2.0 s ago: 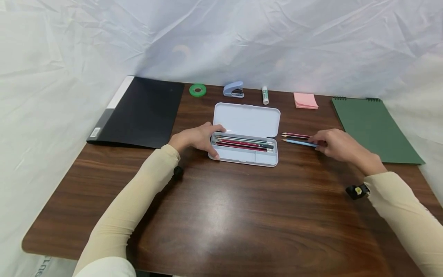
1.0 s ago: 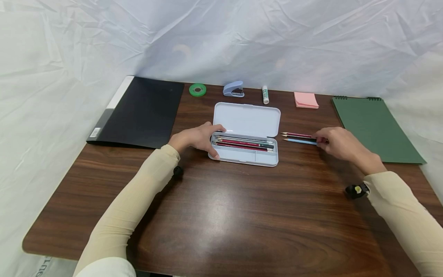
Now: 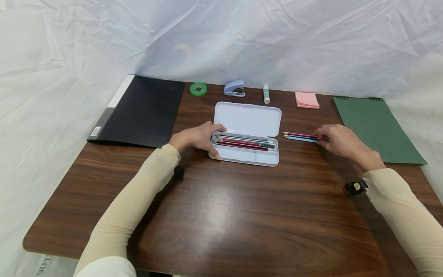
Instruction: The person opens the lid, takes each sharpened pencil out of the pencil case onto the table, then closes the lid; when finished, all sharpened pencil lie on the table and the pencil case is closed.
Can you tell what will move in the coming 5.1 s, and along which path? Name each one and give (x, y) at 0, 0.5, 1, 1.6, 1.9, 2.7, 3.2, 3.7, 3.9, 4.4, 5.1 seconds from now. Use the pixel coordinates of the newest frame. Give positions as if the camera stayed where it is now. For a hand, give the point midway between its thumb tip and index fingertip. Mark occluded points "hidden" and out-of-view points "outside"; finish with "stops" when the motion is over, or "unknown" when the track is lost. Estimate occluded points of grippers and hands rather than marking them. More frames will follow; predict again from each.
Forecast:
red pencil: (244, 143) (244, 143) (244, 143) (244, 143) (244, 143) (244, 143) (244, 142) (245, 139) (247, 139) (249, 142) (255, 140)
right hand: (320, 139) (320, 139) (298, 130) (260, 140) (252, 145) (251, 145) (248, 143) (247, 141) (245, 141) (247, 142) (253, 139)

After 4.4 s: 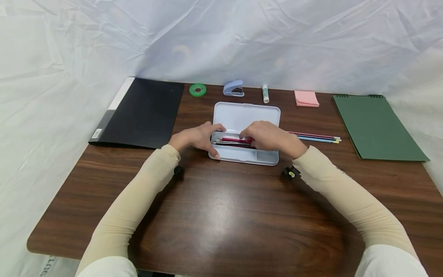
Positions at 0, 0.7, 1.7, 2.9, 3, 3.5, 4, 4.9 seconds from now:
red pencil: (248, 142) (254, 140) (269, 140) (308, 144) (309, 145) (310, 146) (309, 145) (307, 141)
right hand: (246, 141) (252, 138) (272, 141) (311, 145) (313, 145) (316, 146) (316, 144) (320, 138)

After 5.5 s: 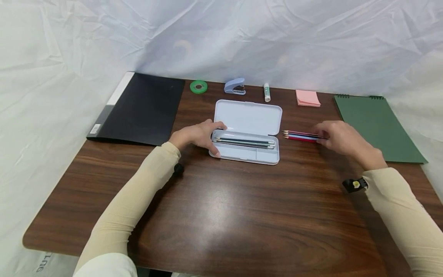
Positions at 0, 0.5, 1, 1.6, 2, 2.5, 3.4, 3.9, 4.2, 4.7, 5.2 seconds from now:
dark green pencil: (245, 140) (245, 140) (245, 140) (245, 141) (245, 141) (244, 138) (250, 138) (261, 136) (272, 139) (295, 140) (308, 144)
right hand: (319, 136) (288, 129) (257, 137) (250, 142) (249, 141) (248, 141) (253, 139) (268, 139) (280, 142) (304, 145) (316, 148)

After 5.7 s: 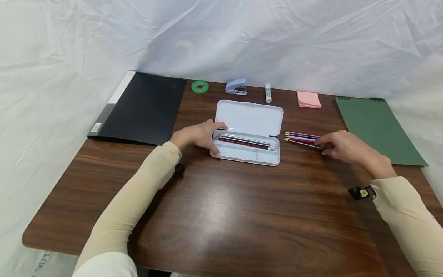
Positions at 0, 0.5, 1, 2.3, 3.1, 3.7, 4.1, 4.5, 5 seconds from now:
right hand: (324, 149) (325, 147) (328, 145) (318, 137) (256, 141) (249, 147) (247, 148) stops

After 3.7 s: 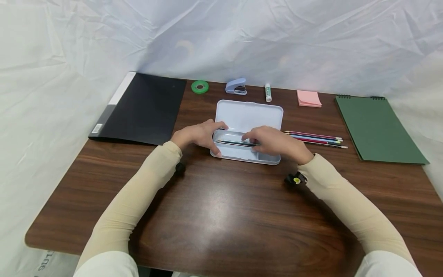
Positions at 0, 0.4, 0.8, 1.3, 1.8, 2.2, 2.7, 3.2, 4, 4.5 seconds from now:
dark red and black striped pencil: (245, 145) (245, 145) (245, 145) (245, 145) (245, 145) (247, 145) (247, 144) (252, 143) (277, 142) (302, 146)
right hand: (249, 146) (247, 147) (245, 147) (245, 147) (244, 146) (244, 145) (244, 145) (249, 141) (278, 142) (304, 145)

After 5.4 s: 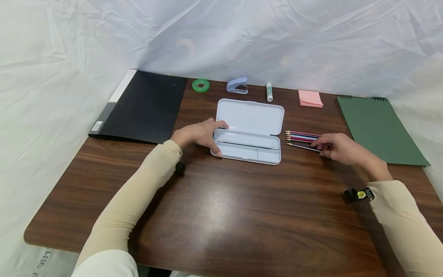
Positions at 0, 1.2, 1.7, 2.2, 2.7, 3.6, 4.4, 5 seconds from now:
right hand: (320, 150) (322, 144) (319, 141) (284, 134) (253, 143) (247, 145) (247, 145) (250, 143)

